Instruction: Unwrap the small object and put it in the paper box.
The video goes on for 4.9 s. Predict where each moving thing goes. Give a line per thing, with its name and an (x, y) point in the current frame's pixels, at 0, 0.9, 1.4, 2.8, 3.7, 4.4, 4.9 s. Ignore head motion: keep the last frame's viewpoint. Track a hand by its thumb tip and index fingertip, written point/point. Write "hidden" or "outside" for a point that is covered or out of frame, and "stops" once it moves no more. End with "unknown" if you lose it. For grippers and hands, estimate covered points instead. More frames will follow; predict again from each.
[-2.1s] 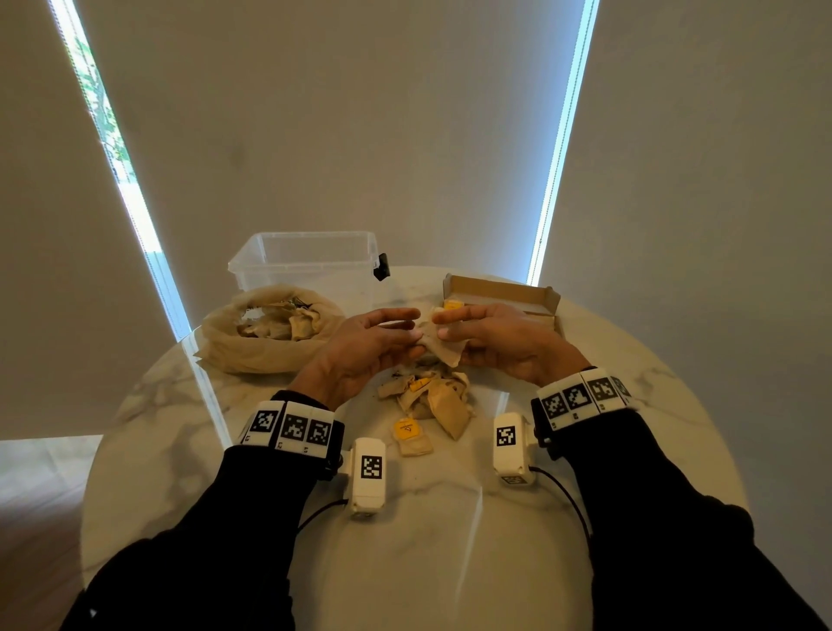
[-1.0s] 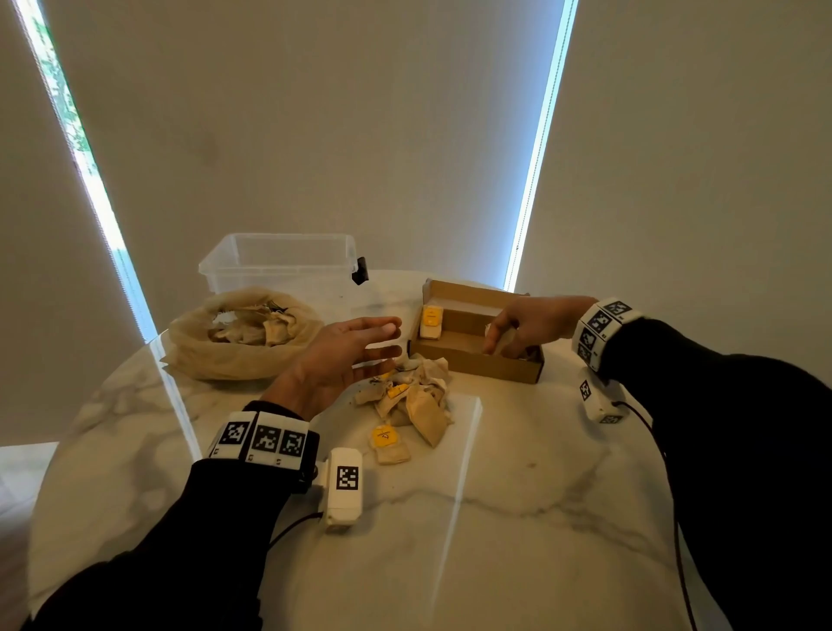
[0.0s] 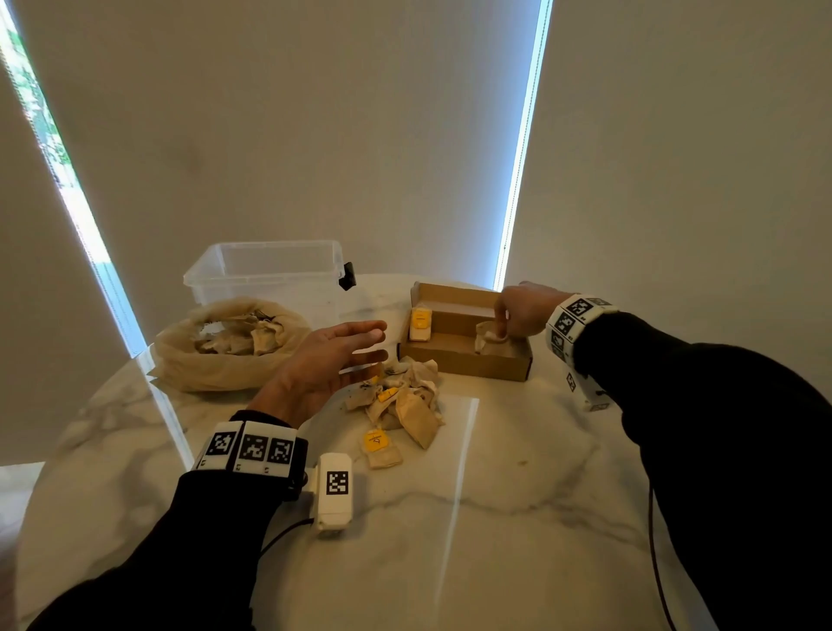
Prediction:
beige tea bag: hidden hidden (400, 365) (401, 316) (386, 321) (392, 340) (390, 341)
left hand: (376, 333)/(385, 326) (368, 334)/(376, 330) (383, 368)/(387, 348) (342, 291)/(357, 296) (366, 300)/(368, 321) (381, 347)/(384, 329) (375, 346)/(381, 319)
right hand: (504, 333)/(501, 327) (416, 358)/(430, 364) (411, 362)/(418, 370) (405, 311)/(404, 304) (391, 322)/(384, 323) (408, 338)/(399, 321) (397, 342)/(390, 321)

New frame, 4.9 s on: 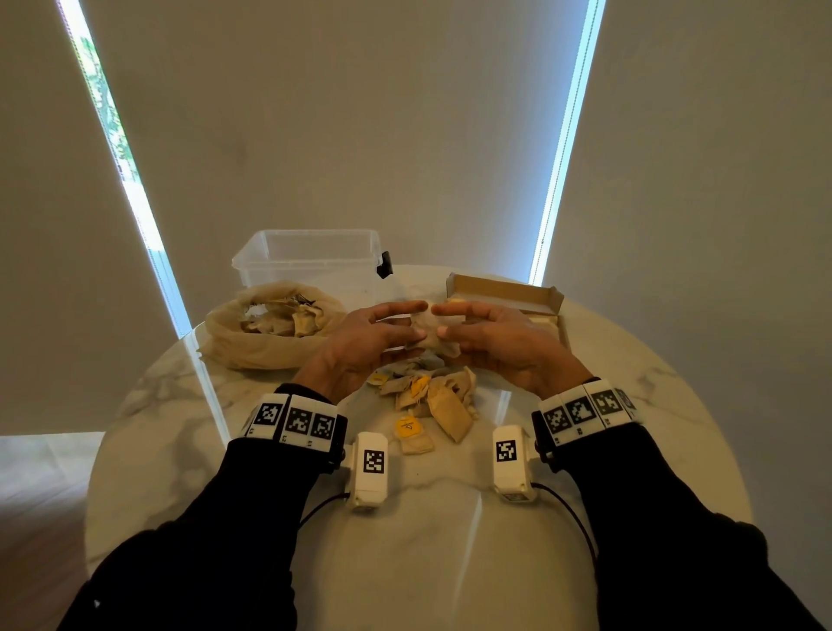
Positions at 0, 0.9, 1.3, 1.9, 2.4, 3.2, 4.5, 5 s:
beige tea bag: (437, 333) (490, 315) (489, 322) (485, 328) (488, 327) stops
beige tea bag: hidden hidden hidden hidden hidden (428, 355) (453, 319) (445, 314)
left hand: (421, 337)/(426, 311) (414, 322)/(424, 310) (414, 322)/(424, 310) (413, 322)/(423, 312) (402, 307)/(413, 300) (411, 353)/(400, 356) (402, 294)/(403, 297) (432, 312)/(427, 321)
right hand: (442, 334)/(436, 313) (497, 323)/(489, 309) (499, 319)/(495, 312) (494, 325)/(485, 325) (454, 306)/(444, 301) (446, 351)/(442, 353) (462, 300)/(458, 307) (460, 302)/(450, 305)

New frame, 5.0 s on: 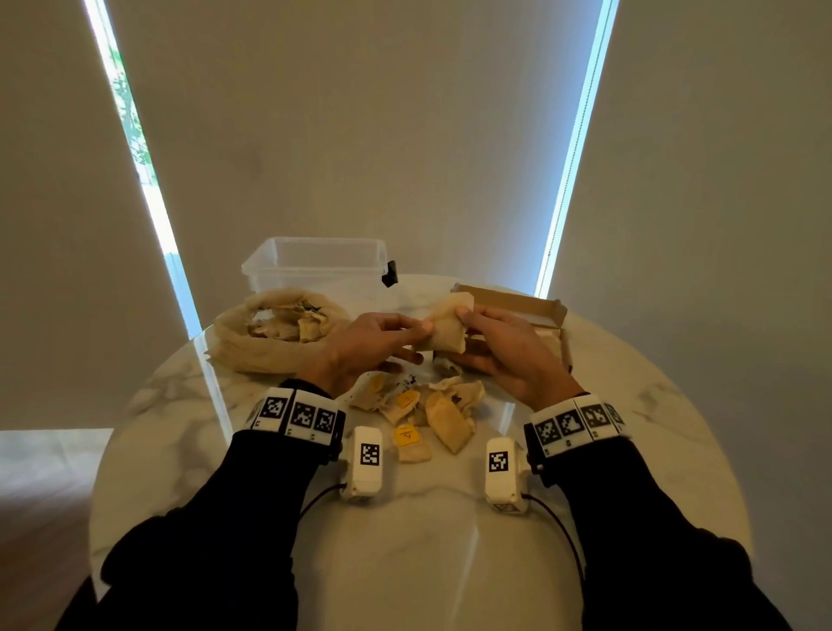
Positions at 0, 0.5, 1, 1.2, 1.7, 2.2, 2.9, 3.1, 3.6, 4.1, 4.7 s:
beige tea bag: (446, 324) (443, 324) (439, 326) (442, 328) (498, 304) (479, 333) (501, 351) (501, 351) hidden hidden hidden
small tea bag with yellow tag: (406, 383) (406, 383) (406, 383) (406, 383) (406, 383) (406, 383) (406, 383) (406, 383) (453, 374) (480, 342) (472, 335)
left hand: (432, 322)/(428, 330) (420, 326)/(418, 316) (420, 340)/(417, 324) (420, 344)/(427, 325) (414, 324)/(424, 314) (415, 327)/(426, 318) (427, 337)/(439, 328) (424, 331)/(437, 323) (418, 310)/(431, 309) (415, 317)/(425, 316) (447, 310)/(449, 321)
right hand: (461, 313)/(451, 315) (446, 327)/(444, 322) (447, 340)/(453, 319) (445, 340)/(439, 327) (499, 320)/(492, 298) (493, 348)/(474, 340) (516, 336)/(500, 337) (506, 335)/(488, 332) (448, 354)/(444, 343) (476, 322)/(478, 310) (472, 310)/(477, 299)

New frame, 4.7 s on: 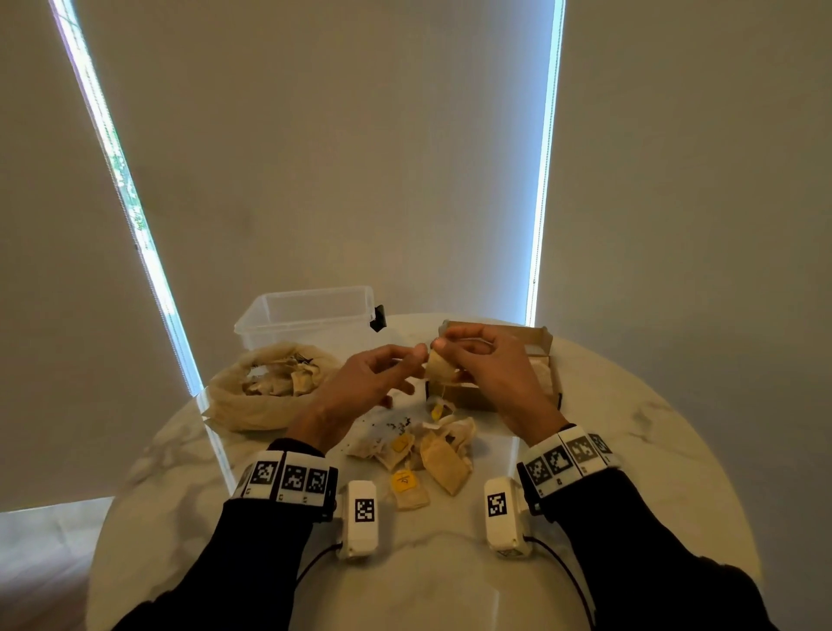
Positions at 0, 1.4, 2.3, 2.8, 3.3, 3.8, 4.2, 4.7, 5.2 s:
small tea bag with yellow tag: (441, 366) (385, 341) (411, 360) (426, 364) (422, 359) (411, 376) (413, 383) (414, 384) (420, 375)
left hand: (417, 344)/(423, 354) (383, 338)/(389, 327) (408, 356)/(422, 341) (426, 361)/(427, 340) (412, 337)/(426, 342) (412, 341)/(403, 359) (395, 325)/(406, 364) (410, 351)/(407, 366) (416, 353)/(417, 351)
right hand: (443, 341)/(448, 330) (419, 349)/(411, 344) (431, 365)/(425, 348) (443, 342)/(439, 329) (426, 351)/(433, 337) (417, 366)/(412, 345) (411, 370)/(414, 362) (415, 375)/(417, 366) (425, 365)/(426, 364)

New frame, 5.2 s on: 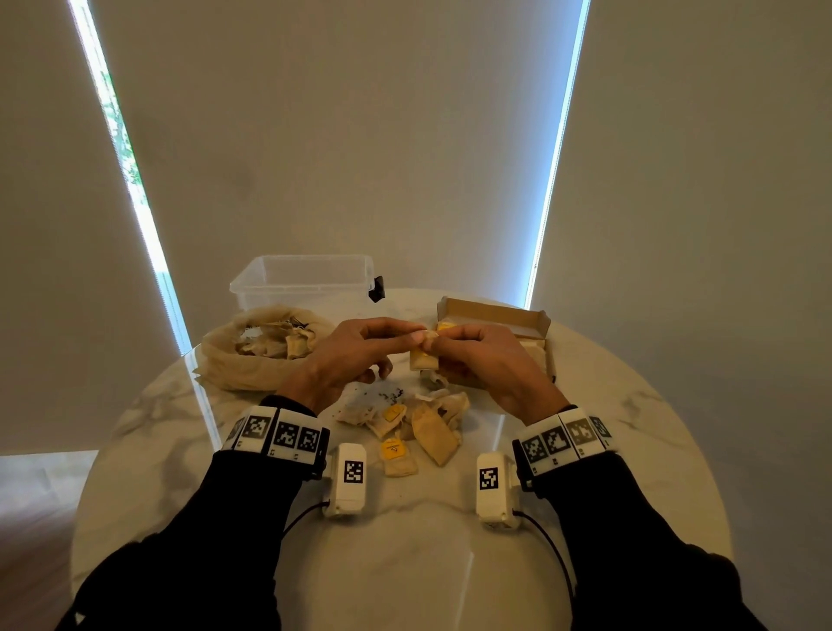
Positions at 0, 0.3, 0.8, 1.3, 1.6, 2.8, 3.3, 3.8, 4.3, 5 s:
small tea bag with yellow tag: (424, 353) (421, 357) (451, 319) (444, 342) (445, 345) hidden hidden hidden hidden hidden
bunch of beige tea bags: (276, 340) (276, 340) (276, 340) (276, 340) (276, 340) (303, 346) (306, 337) (293, 327) (273, 301) (371, 383)
left hand: (419, 331)/(420, 329) (418, 341)/(416, 333) (397, 324)/(400, 321) (392, 325)/(400, 329) (393, 326)/(401, 330) (303, 365)/(297, 347) (298, 351)/(291, 346) (302, 319)/(276, 329) (277, 267)/(271, 281) (385, 366)/(368, 358)
right hand: (427, 343)/(428, 342) (427, 348)/(428, 344) (456, 315)/(461, 314) (449, 346)/(459, 346) (449, 347)/(459, 345) (412, 318)/(410, 325) (419, 338)/(410, 341) (435, 340)/(428, 339) (435, 338)/(428, 337) (430, 347)/(426, 341)

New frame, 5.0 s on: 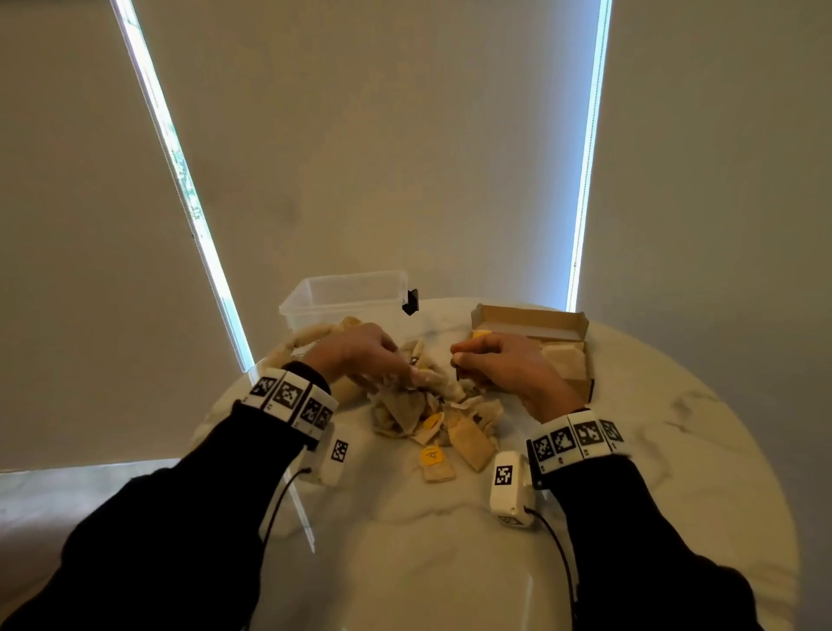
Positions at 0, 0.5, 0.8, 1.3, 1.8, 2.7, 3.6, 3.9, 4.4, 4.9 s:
bunch of beige tea bags: (407, 392) (432, 403) stops
pale beige tea bag: hidden (394, 375) (408, 380) (445, 326) (471, 333) (443, 351) (455, 340) (533, 333) (493, 350) (502, 357)
left hand: (414, 375)/(399, 368) (392, 349)/(379, 337) (396, 368)/(381, 365) (442, 307)/(432, 305) (465, 329)/(450, 315) (425, 356)/(432, 330) (427, 357)/(435, 333) (427, 350)/(437, 337) (428, 348)/(441, 335) (435, 353)/(447, 339)
right hand: (455, 355)/(452, 349) (440, 363)/(437, 356) (435, 360)/(433, 352) (461, 331)/(462, 328) (485, 344)/(486, 337) (451, 357)/(445, 334) (465, 353)/(458, 331) (538, 342)/(532, 314) (506, 360)/(489, 339) (517, 366)/(502, 354)

